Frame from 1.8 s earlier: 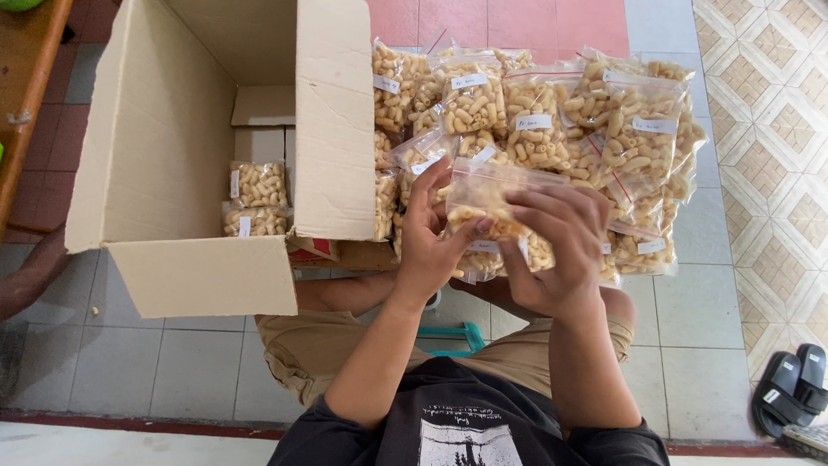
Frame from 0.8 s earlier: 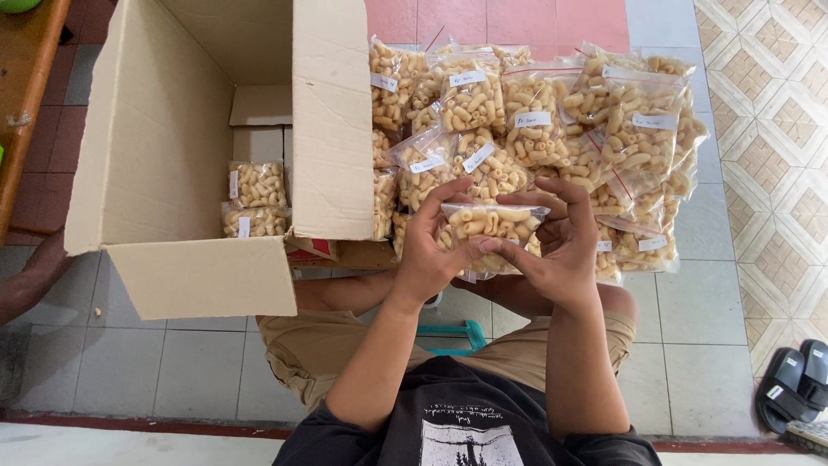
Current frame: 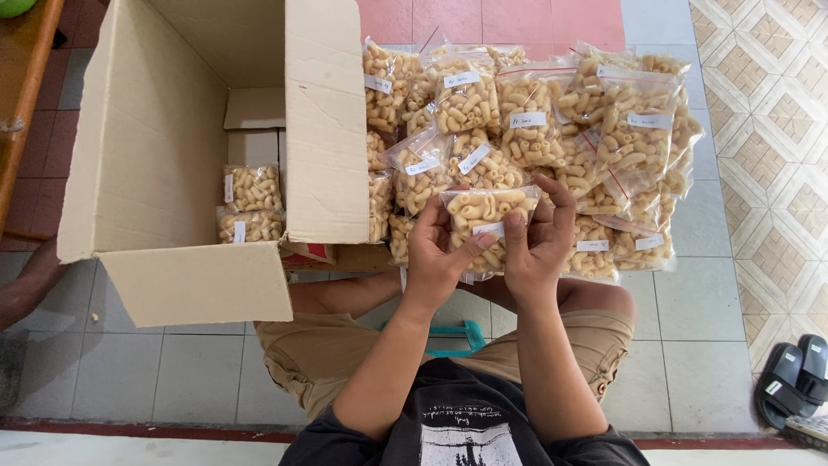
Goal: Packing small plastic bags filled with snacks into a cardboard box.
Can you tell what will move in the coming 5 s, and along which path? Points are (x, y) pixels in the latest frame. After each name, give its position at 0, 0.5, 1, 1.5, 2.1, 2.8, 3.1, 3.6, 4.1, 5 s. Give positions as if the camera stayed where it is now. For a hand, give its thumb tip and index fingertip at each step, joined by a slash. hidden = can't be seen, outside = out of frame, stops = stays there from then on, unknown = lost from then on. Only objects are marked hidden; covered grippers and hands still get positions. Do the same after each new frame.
clear labeled bag of macaroni snacks: (490, 223) (490, 226) (496, 227) (501, 226) (504, 227) (494, 225) (491, 228) (487, 230) (468, 215) (185, 103)
left hand: (493, 238)/(469, 188) (487, 240)/(465, 199) (471, 222)/(468, 195) (475, 229)/(469, 206) (481, 231)/(473, 205) (472, 227)/(461, 206) (470, 226)/(461, 202) (465, 229)/(456, 214) (436, 224)/(425, 200) (92, 138)/(111, 124)
right hand: (516, 216)/(543, 179) (531, 219)/(545, 186) (542, 215)/(551, 189) (546, 216)/(562, 190) (554, 219)/(566, 193) (541, 213)/(558, 190) (520, 230)/(547, 186) (508, 246)/(543, 181) (494, 218)/(528, 154) (199, 76)/outside

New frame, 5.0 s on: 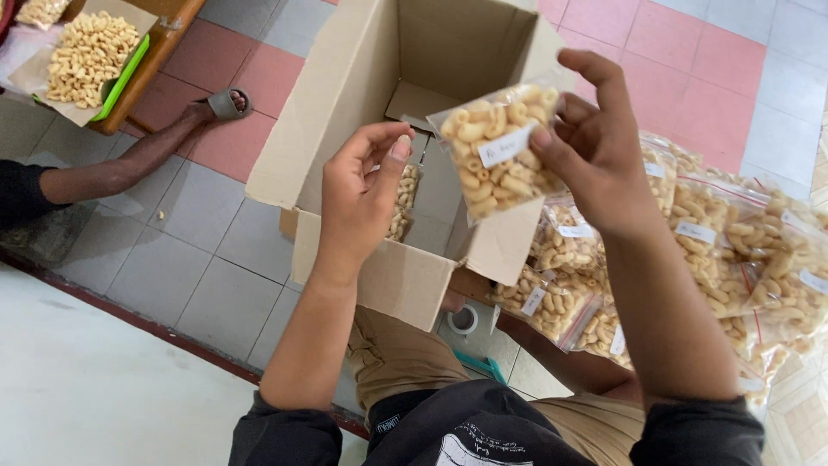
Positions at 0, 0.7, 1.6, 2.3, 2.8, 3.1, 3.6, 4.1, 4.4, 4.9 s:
clear labeled bag of macaroni snacks: (502, 149) (441, 137) (407, 151) (396, 158) (393, 169) (393, 167) (398, 160) stops
left hand: (404, 144)/(410, 131) (411, 231)/(387, 228) (357, 225)/(356, 167) (382, 225)/(375, 194) (389, 227)/(376, 194) (381, 225)/(371, 195) (376, 205)/(364, 173) (380, 186)/(360, 156) (387, 186)/(367, 154) (497, 245)/(486, 191)
right hand: (536, 137)/(559, 67) (447, 118)/(457, 116) (389, 145)/(383, 114) (385, 141)/(389, 107) (391, 160)/(394, 145) (390, 167)/(387, 138) (376, 133)/(369, 104) (484, 253)/(456, 196) (483, 232)/(472, 209) (519, 249)/(503, 224)

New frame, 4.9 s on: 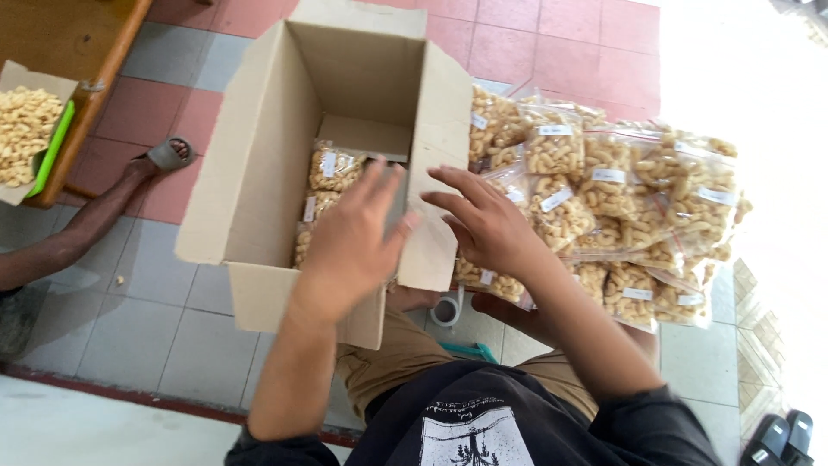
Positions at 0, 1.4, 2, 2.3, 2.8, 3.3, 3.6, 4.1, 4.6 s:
clear labeled bag of macaroni snacks: (704, 197) (704, 197) (704, 197) (704, 197) (695, 202) (586, 250) (579, 262) (571, 266) (580, 268)
left hand: (415, 214)/(399, 172) (545, 268)/(539, 252) (561, 272)/(555, 250) (581, 278)/(586, 270) (610, 284)/(614, 277) (603, 253)/(602, 234) (587, 263)/(589, 253) (567, 257)/(575, 251) (594, 289)/(586, 258)
right hand: (447, 219)/(425, 199) (564, 256)/(564, 241) (624, 253)/(631, 235) (683, 254)/(711, 242) (678, 235)/(709, 244) (595, 304)/(627, 285) (612, 274)/(606, 253) (594, 271)/(599, 266) (617, 264)/(621, 273)

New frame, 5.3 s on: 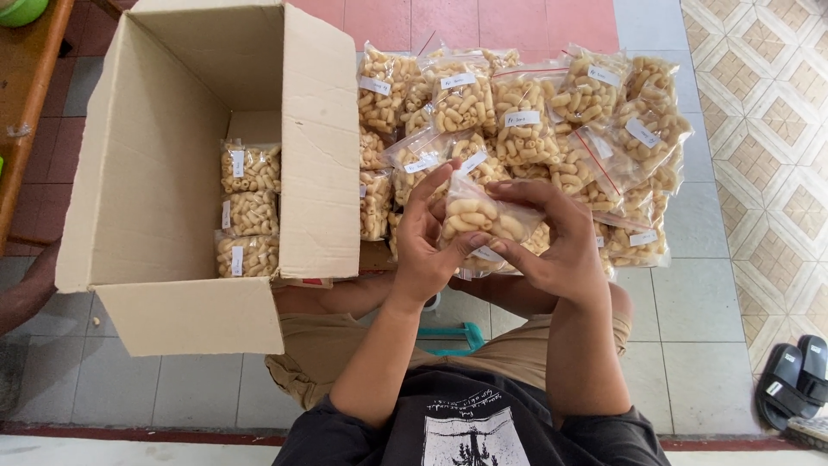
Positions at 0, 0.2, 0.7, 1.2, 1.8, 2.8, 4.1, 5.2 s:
clear labeled bag of macaroni snacks: (488, 223) (491, 227) (492, 224) (488, 215) (473, 217) (465, 203) (250, 113) (256, 127)
left hand: (487, 237)/(444, 165) (492, 239)/(454, 171) (483, 230)/(461, 203) (488, 231)/(451, 181) (465, 225)/(440, 194) (433, 224)/(417, 186) (233, 222)/(222, 194) (239, 228)/(254, 193)
right hand: (487, 246)/(500, 192) (496, 259)/(508, 199) (497, 235)/(530, 185) (508, 224)/(529, 174) (499, 212)/(516, 174) (497, 204)/(515, 165) (193, 104)/(179, 79) (237, 124)/(218, 122)

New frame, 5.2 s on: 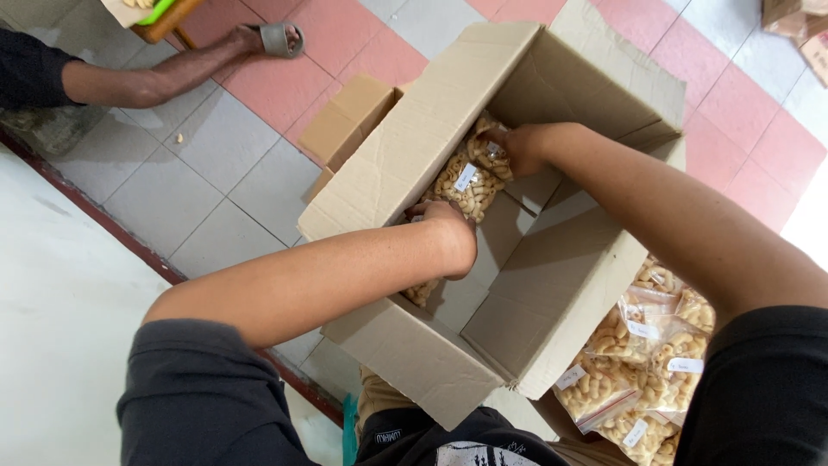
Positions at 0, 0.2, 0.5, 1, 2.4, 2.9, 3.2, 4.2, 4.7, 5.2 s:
clear labeled bag of macaroni snacks: (637, 435) (637, 435) (637, 435) (637, 435) outside outside outside outside outside outside
left hand: (446, 257)/(469, 225) (467, 247)/(474, 212) (535, 246)/(534, 193) outside/(751, 457) outside outside outside outside outside outside/(739, 440)
right hand: (513, 166)/(487, 140) (518, 156)/(490, 133) (639, 222)/(617, 165) outside outside outside outside outside outside outside

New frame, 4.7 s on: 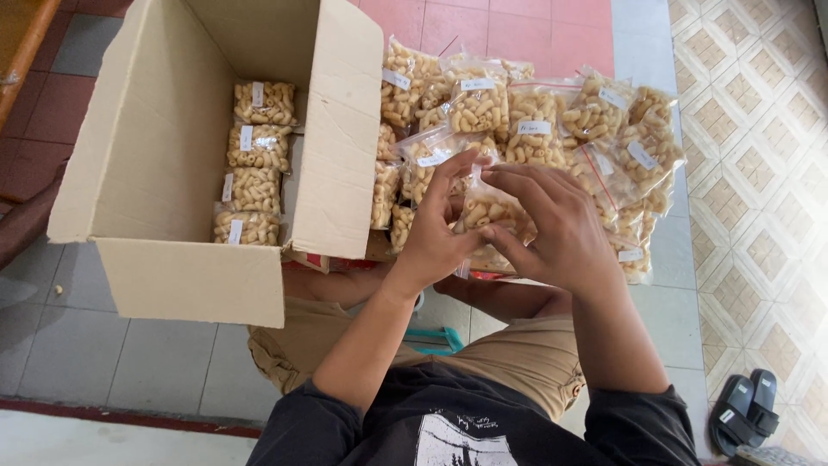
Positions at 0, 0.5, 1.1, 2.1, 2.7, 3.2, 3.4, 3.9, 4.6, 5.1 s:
clear labeled bag of macaroni snacks: (498, 211) (491, 200) (483, 200) (482, 208) (476, 208) (486, 211) (480, 213) (400, 214) (143, 44) (256, 91)
left hand: (498, 226)/(473, 151) (490, 210)/(464, 166) (487, 214)/(459, 166) (483, 214)/(463, 185) (470, 210)/(456, 182) (468, 208)/(465, 182) (463, 210)/(460, 182) (400, 231)/(386, 179) (165, 56)/outside (241, 140)/(254, 115)
right hand: (480, 231)/(487, 182) (495, 230)/(524, 166) (516, 191)/(526, 161) (535, 185)/(520, 187) (520, 196)/(518, 181) (535, 199)/(541, 176) (520, 218)/(532, 158) (442, 239)/(431, 167) (216, 60)/(226, 27) (286, 97)/(296, 81)

